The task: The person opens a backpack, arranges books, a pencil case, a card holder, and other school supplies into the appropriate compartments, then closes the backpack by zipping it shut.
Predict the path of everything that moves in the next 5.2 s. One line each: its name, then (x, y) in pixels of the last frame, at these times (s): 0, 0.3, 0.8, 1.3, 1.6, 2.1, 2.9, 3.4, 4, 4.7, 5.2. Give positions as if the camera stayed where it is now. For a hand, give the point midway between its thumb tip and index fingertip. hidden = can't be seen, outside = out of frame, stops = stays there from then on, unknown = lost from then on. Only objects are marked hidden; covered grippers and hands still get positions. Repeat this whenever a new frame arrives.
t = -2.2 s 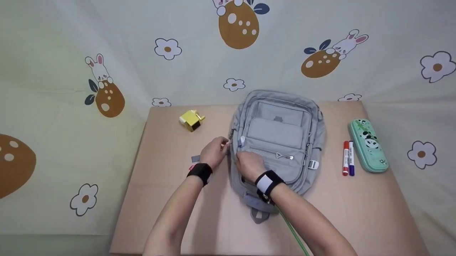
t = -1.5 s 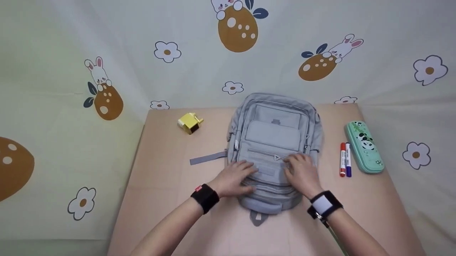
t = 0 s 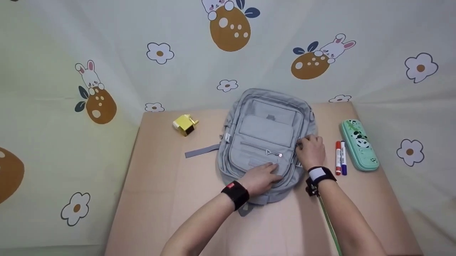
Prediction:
left hand: (275, 181) (277, 182) (276, 180) (275, 180) (276, 180) (275, 180) (276, 177) (271, 172) (266, 172) (267, 171) (266, 175)
right hand: (296, 147) (298, 147) (301, 148) (301, 156) (300, 154) (291, 156) (296, 154) (300, 160) (297, 162) (295, 174) (292, 181)

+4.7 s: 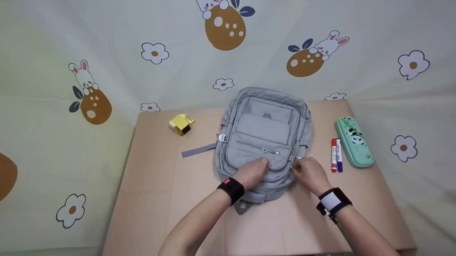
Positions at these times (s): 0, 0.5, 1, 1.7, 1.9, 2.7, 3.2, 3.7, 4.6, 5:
left hand: (264, 169) (263, 173) (255, 169) (256, 167) (255, 170) (240, 174) (240, 172) (247, 179) (243, 181) (233, 177)
right hand: (292, 172) (289, 178) (288, 180) (271, 187) (272, 187) (272, 186) (256, 185) stops

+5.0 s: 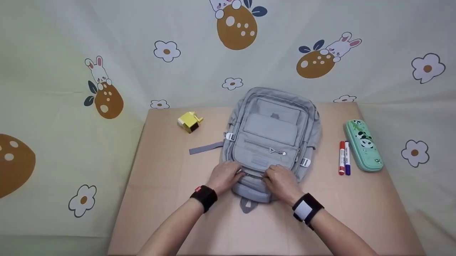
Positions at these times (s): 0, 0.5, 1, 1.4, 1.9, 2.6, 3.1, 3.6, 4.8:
left hand: (239, 175) (232, 173) (233, 174) (232, 172) (223, 161) (223, 160) (224, 160) (225, 152) (227, 149)
right hand: (261, 180) (262, 180) (245, 176) (245, 175) (244, 176) (233, 168) (234, 167) (236, 171) (232, 166)

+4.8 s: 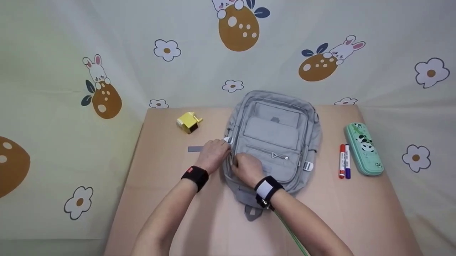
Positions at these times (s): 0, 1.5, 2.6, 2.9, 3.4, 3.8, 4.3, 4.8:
left hand: (226, 151) (235, 140) (242, 151) (251, 150) (250, 144) (250, 141) stops
right hand: (232, 168) (236, 167) (277, 168) (281, 155) (283, 150) (348, 148) (366, 161) (367, 157)

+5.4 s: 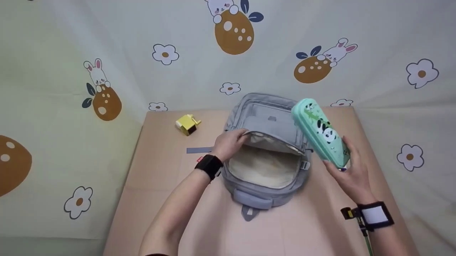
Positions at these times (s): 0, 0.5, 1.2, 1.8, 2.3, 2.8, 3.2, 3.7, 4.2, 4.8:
mint green panda pencil case: (321, 133) (271, 172) (280, 156) (280, 157) (282, 161) stops
left hand: (247, 137) (246, 135) (248, 130) (247, 132) (245, 137) (245, 139) (229, 138) (196, 135) (192, 136) (191, 137)
right hand: (332, 151) (287, 184) (279, 166) (275, 162) (290, 149) (283, 144) (284, 145) (284, 147) (283, 150) (283, 151)

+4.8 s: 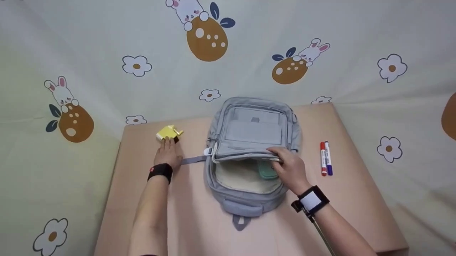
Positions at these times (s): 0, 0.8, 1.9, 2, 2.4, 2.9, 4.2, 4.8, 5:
yellow crank pencil sharpener: (168, 134) (177, 145) (180, 158) (181, 158) (198, 173) (241, 164) hidden hidden hidden
left hand: (173, 149) (176, 158) (177, 162) (178, 162) (192, 174) (234, 166) (232, 174) (233, 187) (231, 190)
right hand: (268, 156) (268, 157) (269, 154) (269, 153) (269, 148) (269, 145) (269, 168) (264, 184) (261, 191)

